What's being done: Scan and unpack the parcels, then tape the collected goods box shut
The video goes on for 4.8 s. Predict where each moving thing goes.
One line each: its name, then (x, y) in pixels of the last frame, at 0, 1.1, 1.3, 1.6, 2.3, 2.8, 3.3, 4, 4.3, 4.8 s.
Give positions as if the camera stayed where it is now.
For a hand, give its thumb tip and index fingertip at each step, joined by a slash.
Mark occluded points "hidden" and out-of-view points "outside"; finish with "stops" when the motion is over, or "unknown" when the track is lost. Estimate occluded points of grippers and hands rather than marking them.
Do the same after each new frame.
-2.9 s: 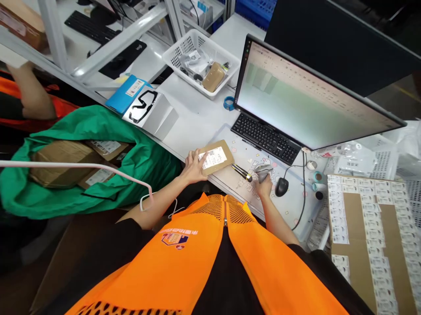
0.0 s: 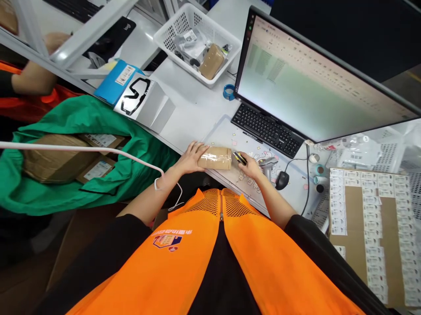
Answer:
small brown cardboard parcel: (215, 158) (214, 151) (218, 158) (219, 162) (222, 170) (221, 170) (220, 170) (218, 171) (217, 167) (215, 172)
black and yellow utility knife: (239, 158) (246, 175) (251, 173) (246, 174) (243, 176) (239, 187) (229, 169) (250, 173) (247, 170) (253, 181)
left hand: (205, 171)/(208, 146) (215, 164)/(205, 157) (217, 167)/(216, 150) (217, 170)/(212, 145) (215, 179)/(208, 156) (213, 179)/(207, 156) unknown
right hand: (239, 164)/(236, 153) (245, 180)/(244, 169) (247, 174)/(248, 169) (241, 175)/(242, 169) (240, 178)/(240, 169) (237, 189)/(237, 181) (203, 169)/(204, 164) (248, 178)/(249, 171) (239, 172)/(240, 165) (224, 194)/(221, 191)

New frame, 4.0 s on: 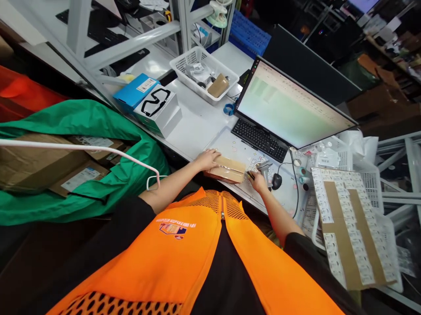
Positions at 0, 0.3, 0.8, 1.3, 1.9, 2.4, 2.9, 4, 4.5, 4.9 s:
small brown cardboard parcel: (227, 170) (227, 166) (226, 170) (226, 173) (227, 167) (220, 155) (239, 152) hidden hidden hidden
white box with goggles picture: hidden (228, 167) (228, 167) (230, 170) hidden hidden (211, 149) hidden (229, 158) (227, 156)
left hand: (219, 165)/(221, 156) (221, 150)/(215, 154) (219, 150)/(218, 146) (206, 170)/(219, 171) (209, 153)/(205, 153) (202, 145)/(201, 146) (216, 132)/(211, 134) unknown
right hand: (251, 177)/(251, 172) (246, 170)/(245, 165) (235, 189)/(231, 187) (238, 179)/(231, 179) (251, 163)/(249, 165) (244, 153)/(243, 156) (261, 153)/(249, 154) unknown

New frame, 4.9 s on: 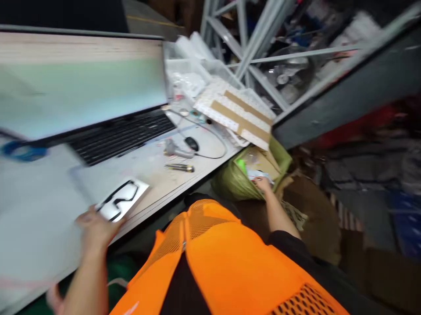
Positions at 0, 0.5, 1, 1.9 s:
white box with goggles picture: (122, 200) (119, 203) (127, 200) (66, 235)
left hand: (133, 210)/(101, 200) (137, 221)/(91, 228) (142, 215)/(100, 219) (96, 232)/(45, 266)
right hand: (257, 178)/(257, 181) (179, 154)/(181, 147) (176, 154)/(180, 150) (175, 156)/(175, 146)

